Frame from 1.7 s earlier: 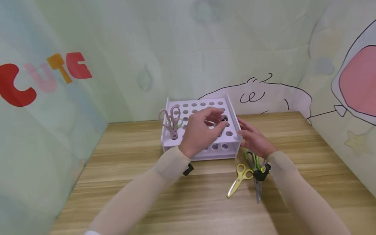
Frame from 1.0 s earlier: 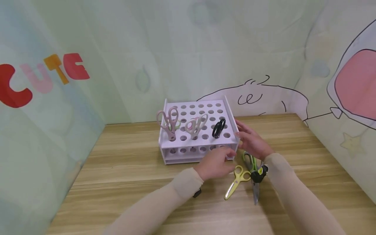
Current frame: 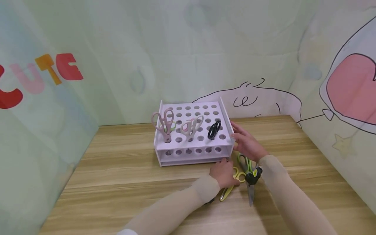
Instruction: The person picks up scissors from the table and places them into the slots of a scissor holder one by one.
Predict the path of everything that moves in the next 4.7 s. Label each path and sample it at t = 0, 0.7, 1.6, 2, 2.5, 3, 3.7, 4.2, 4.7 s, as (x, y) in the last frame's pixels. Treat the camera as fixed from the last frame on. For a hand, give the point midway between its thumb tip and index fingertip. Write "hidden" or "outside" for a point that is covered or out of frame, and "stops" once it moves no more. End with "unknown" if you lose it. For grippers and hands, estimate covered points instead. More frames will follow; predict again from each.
small yellow scissors: (233, 182) (233, 183) (229, 181) (226, 177) (225, 167) (226, 143) (218, 104) (211, 93) (209, 104)
left hand: (228, 173) (227, 176) (227, 174) (224, 171) (224, 159) (225, 133) (208, 91) (199, 85) (200, 97)

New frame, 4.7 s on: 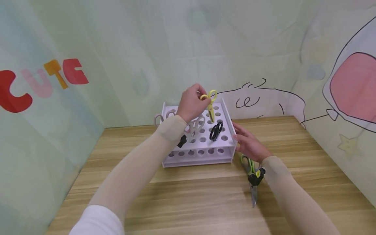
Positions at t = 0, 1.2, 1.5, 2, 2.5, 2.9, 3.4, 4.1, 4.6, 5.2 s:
small yellow scissors: (210, 105) (214, 121) (214, 122) (214, 125) (214, 125) (211, 126) stops
left hand: (200, 99) (202, 115) (201, 115) (204, 118) (205, 119) (208, 109) (199, 93) (157, 102) (148, 126) (157, 134)

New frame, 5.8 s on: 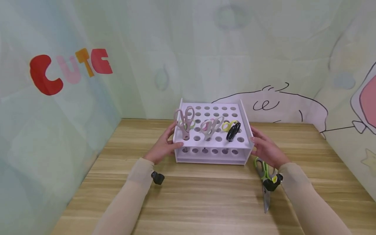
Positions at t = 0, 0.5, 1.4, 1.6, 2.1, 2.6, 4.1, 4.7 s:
right hand: (241, 131) (240, 131) (253, 135) (254, 141) (252, 162) (254, 166) (258, 163) (258, 158)

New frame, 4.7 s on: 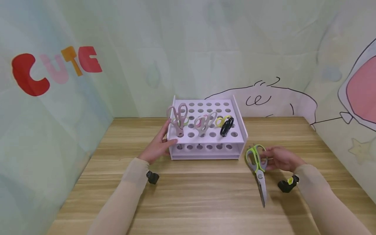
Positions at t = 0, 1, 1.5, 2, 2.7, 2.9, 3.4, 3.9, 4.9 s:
green and gray kitchen scissors: (259, 172) (269, 137) (271, 120) (269, 103) (251, 94) (246, 95) (237, 99) (232, 100) (222, 109)
right hand: (252, 153) (269, 120) (273, 100) (274, 89) (259, 83) (252, 85) (243, 89) (235, 90) (221, 100)

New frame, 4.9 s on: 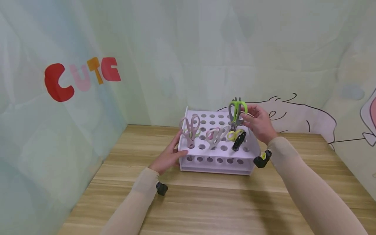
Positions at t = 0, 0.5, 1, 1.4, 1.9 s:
right hand: (234, 112) (235, 113) (237, 117) (237, 118) (235, 121)

